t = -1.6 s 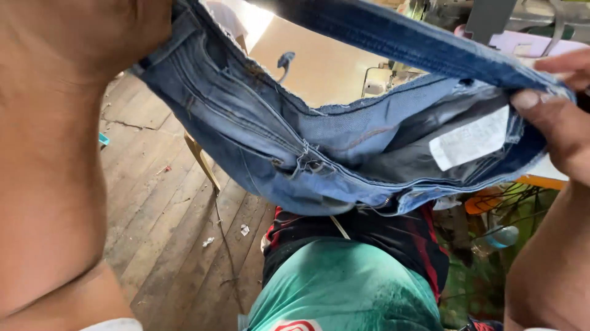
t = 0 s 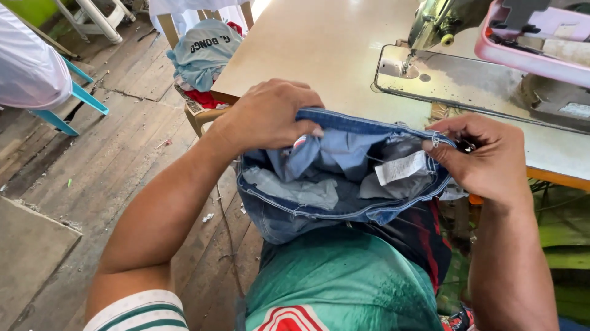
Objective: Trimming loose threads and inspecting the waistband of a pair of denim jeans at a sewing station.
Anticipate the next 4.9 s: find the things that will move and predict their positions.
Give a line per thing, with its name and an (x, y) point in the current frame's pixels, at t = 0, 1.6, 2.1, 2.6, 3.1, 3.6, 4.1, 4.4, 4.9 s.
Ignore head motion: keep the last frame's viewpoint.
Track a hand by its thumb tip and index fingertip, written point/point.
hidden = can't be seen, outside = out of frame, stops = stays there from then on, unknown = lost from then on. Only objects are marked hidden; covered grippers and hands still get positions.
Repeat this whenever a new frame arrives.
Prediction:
blue denim jeans: (336, 175) (340, 63) (359, 1) (312, 115) (297, 163) (307, 152) (313, 163) (311, 155) (310, 182)
small dark thread snips: (466, 144) (559, 24) (525, 107) (501, 164) (534, 130) (551, 113) stops
left hand: (322, 130)/(315, 119) outside unknown
right hand: (426, 142)/(432, 131) (480, 74)/(460, 18) outside (469, 185)/(437, 158) (532, 117)/(544, 96) (309, 194)/(312, 166) (312, 192)/(312, 180) (378, 158)/(360, 159) (360, 164)/(364, 154)

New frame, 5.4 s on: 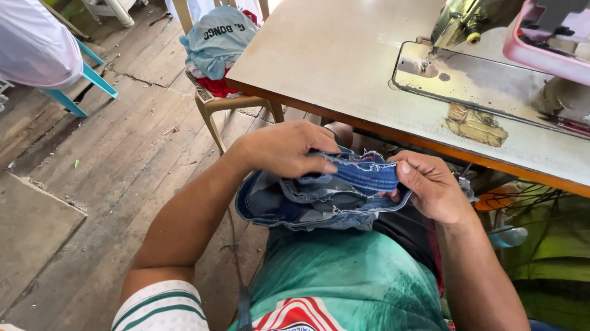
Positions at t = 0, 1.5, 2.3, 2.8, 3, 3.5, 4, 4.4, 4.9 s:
left hand: (334, 169)/(343, 164) (385, 169)/(385, 172) (390, 180)/(384, 184) (383, 166)/(375, 167) (379, 170)/(373, 171) (381, 156)/(368, 159) (373, 120)/(371, 135) (389, 129)/(384, 136) (399, 124)/(400, 132)
right hand: (400, 163)/(382, 176) (387, 190)/(392, 192) (383, 194)/(381, 189) (371, 197)/(377, 179) (380, 206)/(381, 193) (378, 201)/(374, 198) (365, 180)/(374, 181) (421, 149)/(423, 142) (481, 111)/(482, 106)

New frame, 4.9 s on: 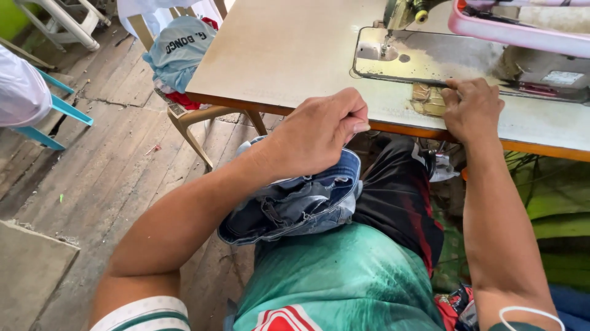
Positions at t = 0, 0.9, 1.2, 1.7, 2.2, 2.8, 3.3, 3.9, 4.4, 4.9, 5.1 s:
blue denim jeans: (295, 198) (291, 202) (290, 204) (287, 203) (289, 204) (289, 196) (285, 187) (300, 190) stops
small dark thread snips: (534, 90) (424, 137) (391, 151) (372, 160) (370, 159) (342, 165) (365, 162) (380, 153) (386, 147) (389, 146) (380, 147)
left hand: (352, 120)/(354, 128) (348, 130)/(345, 138) (349, 131)/(350, 138) (356, 132)/(354, 135) (364, 141)/(363, 140) (260, 149)/(266, 156) (312, 192)/(315, 176) (304, 155)/(308, 165) (290, 164)/(294, 166) (301, 151)/(300, 158) (285, 141)/(288, 152)
right hand: (446, 89)/(447, 84) (495, 103)/(494, 102) (378, 166)/(376, 160) (361, 174)/(359, 155) (353, 170)/(350, 163) (321, 187)/(319, 162) (354, 178)/(349, 172) (369, 169)/(364, 167) (375, 160)/(370, 157) (382, 160)/(374, 160) (372, 158)/(368, 159)

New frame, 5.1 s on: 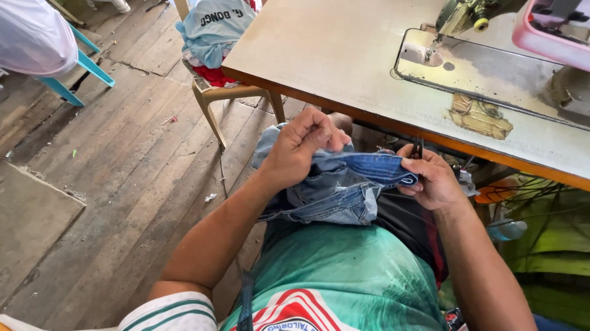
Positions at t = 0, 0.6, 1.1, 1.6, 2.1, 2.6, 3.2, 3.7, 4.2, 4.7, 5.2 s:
blue denim jeans: (327, 182) (322, 183) (313, 185) (313, 185) (314, 181) (317, 175) stops
small dark thread snips: (417, 150) (380, 174) (362, 155) (361, 158) (378, 172) (396, 186) (394, 201) (388, 196) (399, 197) (386, 220) (388, 216)
left hand: (330, 127)/(330, 140) (365, 110)/(363, 118) (376, 110)/(367, 117) (383, 124)/(375, 129) (297, 159)/(299, 137) (337, 200)/(336, 190) (354, 190)/(351, 187) (344, 199)/(341, 197) (349, 198)/(346, 204) (339, 182)/(345, 187) (341, 183)/(336, 200)
right hand: (404, 160)/(398, 160) (370, 189)/(365, 174) (345, 160)/(353, 152) (346, 157)/(355, 159) (354, 150)/(342, 131) (365, 187)/(368, 185) (373, 183)/(376, 194) (370, 187)/(369, 182) (365, 204)/(367, 194) (366, 198)/(367, 208) (364, 201)/(362, 207)

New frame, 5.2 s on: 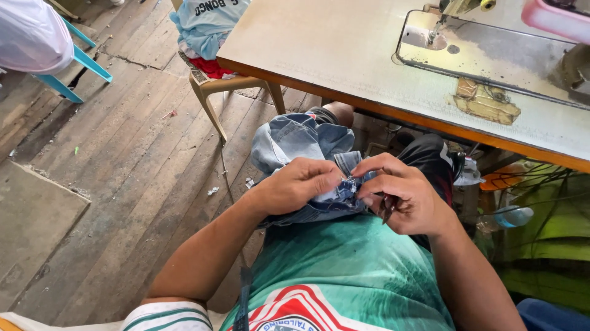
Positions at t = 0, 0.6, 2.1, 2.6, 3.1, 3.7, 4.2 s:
small dark thread snips: (388, 208) (380, 201) (377, 207) (373, 205) (388, 187) (375, 220) (374, 228)
left hand: (340, 175)/(334, 193) (339, 177)/(339, 181) (337, 206)/(337, 211) (336, 213)/(329, 216) (339, 221)/(338, 221) (344, 197)/(339, 205) (335, 196)/(332, 206)
right hand: (363, 193)/(361, 199) (361, 191)/(353, 190) (353, 193)/(352, 192) (356, 196)/(348, 161) (353, 182)/(350, 170) (365, 202)/(359, 204) (365, 205)/(358, 207)

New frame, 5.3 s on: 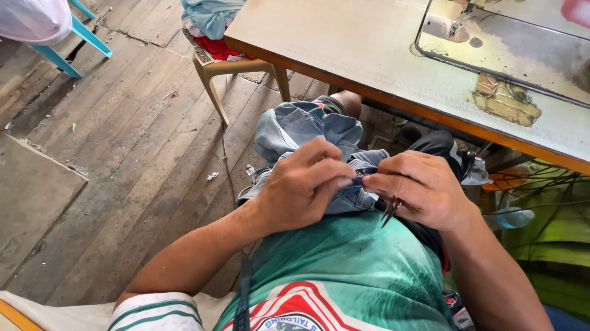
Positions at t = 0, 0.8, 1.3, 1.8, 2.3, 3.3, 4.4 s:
small dark thread snips: (390, 211) (391, 231) (384, 217) (393, 224) (388, 221) (395, 205) (395, 211)
left hand: (350, 174)/(354, 173) (344, 179)/(344, 175) (349, 189)/(343, 196) (357, 184)/(358, 182) (376, 205)/(378, 179) (362, 196)/(351, 197) (361, 198)/(353, 205)
right hand: (370, 185)/(369, 184) (380, 209)/(368, 208) (386, 201)/(371, 198) (386, 210)/(376, 205) (385, 208)/(376, 199) (366, 200)/(362, 197) (383, 210)/(370, 201)

